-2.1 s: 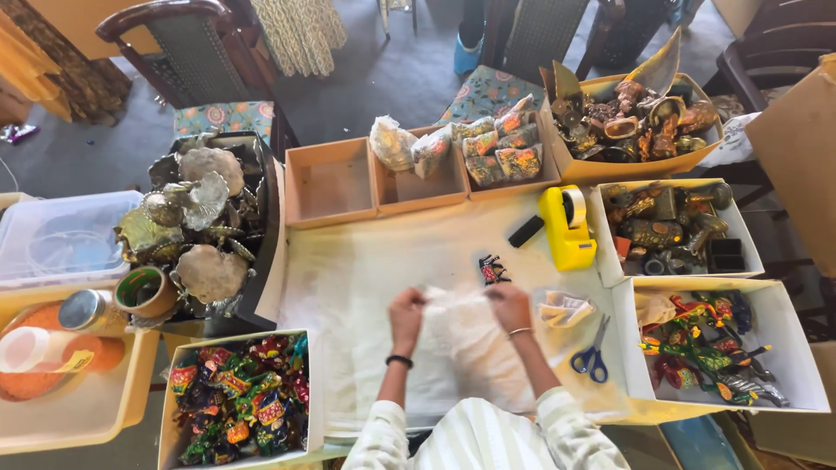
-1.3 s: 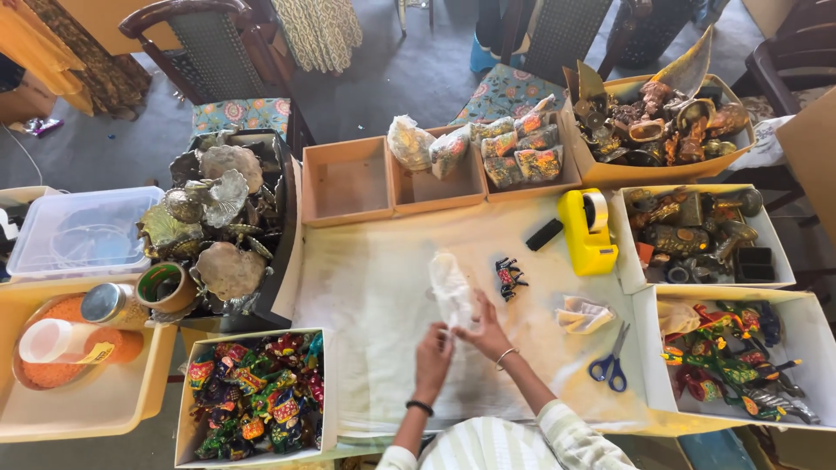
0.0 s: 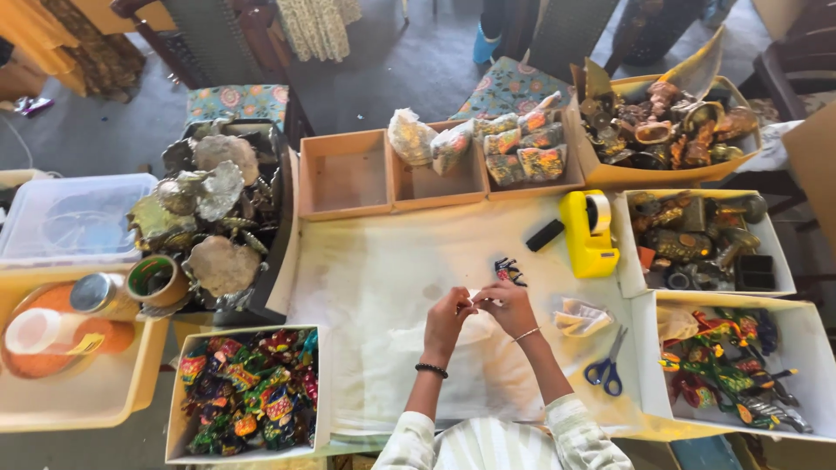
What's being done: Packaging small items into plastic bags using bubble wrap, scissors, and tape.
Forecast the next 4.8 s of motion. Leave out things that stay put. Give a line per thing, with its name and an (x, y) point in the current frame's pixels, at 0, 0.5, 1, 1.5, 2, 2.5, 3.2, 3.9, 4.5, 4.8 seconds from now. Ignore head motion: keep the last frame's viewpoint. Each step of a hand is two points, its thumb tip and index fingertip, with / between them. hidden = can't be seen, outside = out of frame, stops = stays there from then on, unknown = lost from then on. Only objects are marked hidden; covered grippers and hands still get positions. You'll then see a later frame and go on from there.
clear bubble wrap sheet: (473, 320) (416, 273) (446, 261) (475, 297) (437, 296) (417, 291) (415, 290) (402, 276) (396, 313) (450, 328)
blue-handled scissors: (607, 366) (607, 366) (607, 366) (607, 366) (612, 385) (603, 380) (501, 337) (521, 318) (533, 347) (514, 338)
left hand: (473, 306)/(466, 296) (462, 296)/(463, 290) (481, 306)/(475, 279) (479, 308)/(464, 297) (447, 289)/(436, 290) (440, 280)/(434, 276) (467, 305)/(463, 294) (473, 294)/(470, 283) (442, 305)/(436, 298) (440, 301)/(448, 298)
right hand: (478, 304)/(476, 298) (505, 294)/(502, 290) (507, 293)/(508, 288) (544, 277)/(550, 259) (596, 401)/(619, 382) (595, 389)/(602, 385) (499, 355)/(501, 311) (525, 337)/(522, 306) (548, 356)/(552, 339) (519, 325)/(513, 321)

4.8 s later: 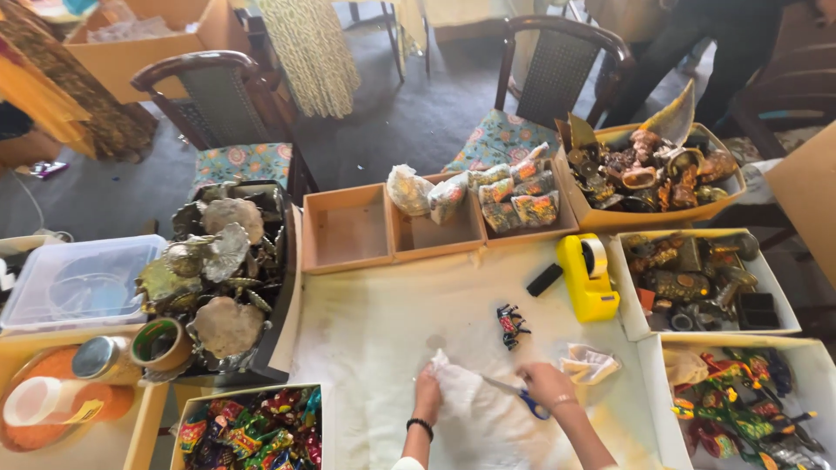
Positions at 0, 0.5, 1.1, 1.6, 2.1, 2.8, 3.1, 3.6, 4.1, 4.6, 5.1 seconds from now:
clear bubble wrap sheet: (455, 384) (454, 394) (437, 389) (466, 317) (458, 345) (475, 302) (458, 302) (442, 302) (433, 304) (450, 341) (440, 343)
left hand: (443, 356)/(451, 352) (439, 380)/(448, 372) (426, 374)/(435, 367) (454, 304)/(459, 298) (420, 333)/(425, 317) (453, 328)/(460, 321) (427, 320)/(432, 321) (434, 324)/(439, 314) (404, 328)/(413, 323) (434, 374)/(421, 365) (462, 386)/(448, 351)
right hand: (525, 378)/(520, 374) (478, 293)/(478, 279) (644, 307)/(649, 306) (484, 340)/(484, 294) (487, 327)/(484, 308) (519, 293)/(522, 276) (493, 314)/(503, 290) (479, 303)/(483, 289) (486, 314)/(494, 289) (494, 344)/(497, 332) (465, 353)/(468, 329)

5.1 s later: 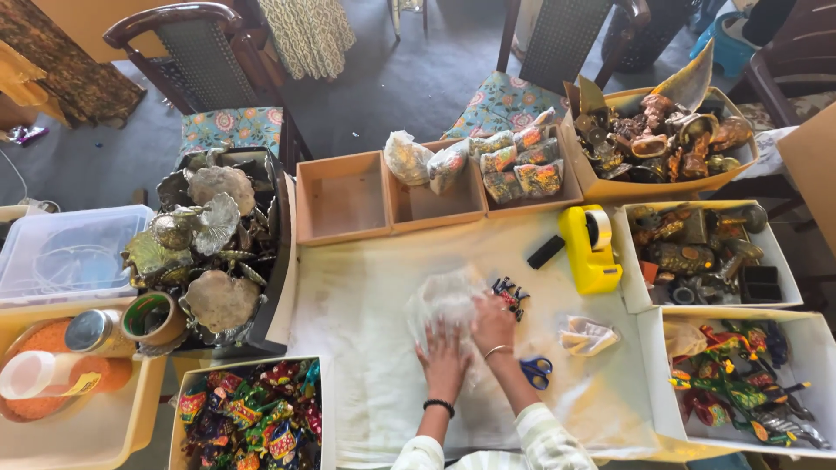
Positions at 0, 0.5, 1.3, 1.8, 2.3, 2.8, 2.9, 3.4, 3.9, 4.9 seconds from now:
clear bubble wrap sheet: (447, 311) (461, 322) (454, 322) (451, 321) (447, 322) (444, 315) (451, 312) (427, 326) (416, 337) (418, 341)
blue-handled scissors: (530, 369) (530, 369) (530, 369) (530, 369) (530, 369) (535, 377) (541, 386) (545, 396) (482, 335) (548, 387)
left hand: (468, 352)/(454, 318) (435, 298)/(412, 285) (415, 278)/(401, 269) (404, 266)/(380, 256) (399, 236)/(404, 222) (457, 356)/(450, 318) (451, 351)/(455, 319) (443, 315)/(442, 314) (473, 352)/(456, 305) (476, 344)/(450, 304)
right hand: (472, 320)/(475, 297) (455, 324)/(460, 297) (455, 326)/(459, 298) (456, 326)/(459, 297) (461, 328)/(464, 299) (547, 390)/(542, 376) (556, 403)/(554, 383) (554, 409)/(544, 393) (483, 342)/(482, 342) (556, 405)/(560, 382)

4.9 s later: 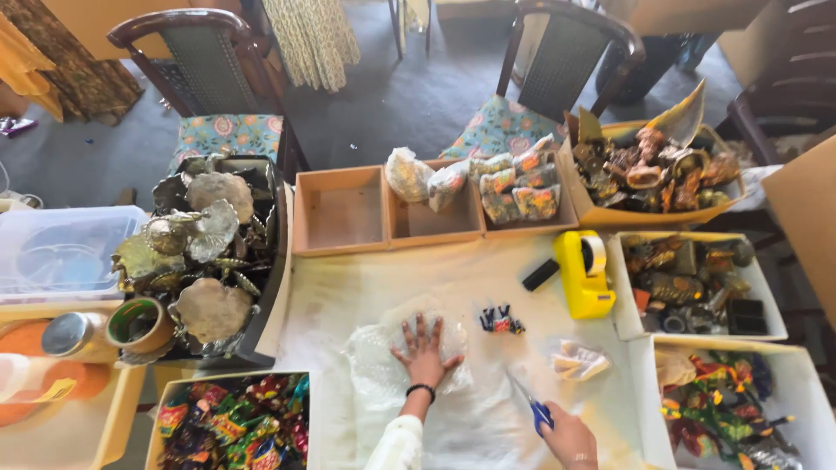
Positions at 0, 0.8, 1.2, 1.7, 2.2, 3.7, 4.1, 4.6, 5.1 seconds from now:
blue-handled scissors: (533, 405) (491, 384) (531, 386) (546, 402) stops
left hand: (462, 359)/(439, 316) (452, 353)/(444, 326) (463, 357)/(444, 327) (465, 365)/(445, 326) (461, 378)/(443, 320) (472, 385)/(451, 329) (465, 376)/(448, 356) (461, 404)/(450, 379) (461, 363)/(449, 337)
right hand: (539, 423)/(544, 400) (495, 405)/(497, 385) (537, 399)/(544, 378) (470, 356)/(465, 344) (449, 311)/(458, 307) (637, 376)/(642, 372) (678, 414)/(683, 412) (687, 420)/(686, 407) (694, 426)/(694, 415)

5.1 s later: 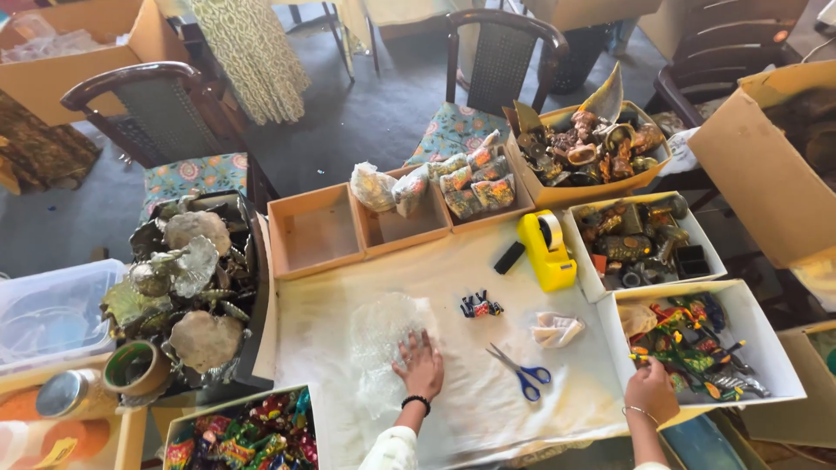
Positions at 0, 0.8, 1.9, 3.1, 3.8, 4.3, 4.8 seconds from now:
clear bubble wrap sheet: (393, 346) (397, 338) (409, 331) (408, 318) (406, 316) (412, 327) (411, 326)
left hand: (439, 352)/(425, 330) (440, 358)/(415, 339) (403, 409)/(409, 381) (377, 336)/(376, 347) (396, 327)/(388, 288) (396, 327)/(388, 307) (387, 318)/(387, 311)
right hand: (651, 367)/(651, 357) (521, 342)/(523, 313) (468, 355)/(441, 351) (435, 303)/(452, 313) (417, 319)/(395, 273) (415, 306)/(412, 301) (422, 312)/(406, 312)

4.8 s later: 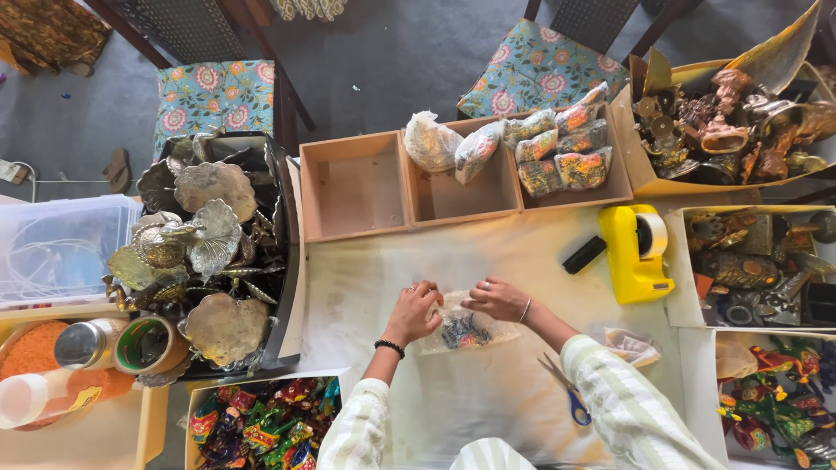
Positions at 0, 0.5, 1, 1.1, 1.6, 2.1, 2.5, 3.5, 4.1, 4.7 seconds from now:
clear bubble wrap sheet: (466, 322) (471, 321) (467, 327) (470, 328) (450, 330) (467, 328) stops
left hand: (439, 308)/(440, 301) (451, 313)/(447, 298) (458, 312)/(452, 302) (462, 319)/(456, 307) (476, 357)/(473, 335) (451, 332)/(465, 319) (442, 344)/(446, 339) (469, 344)/(466, 333) (462, 343)/(462, 332) (461, 343)/(461, 331)
right hand: (479, 305)/(461, 302) (469, 307)/(463, 290) (472, 310)/(466, 303) (473, 310)/(469, 307) (476, 331)/(474, 326) (479, 337)/(477, 329) (475, 331)/(475, 325) (664, 251)/(667, 251) (664, 256)/(678, 250) (659, 269)/(692, 260)

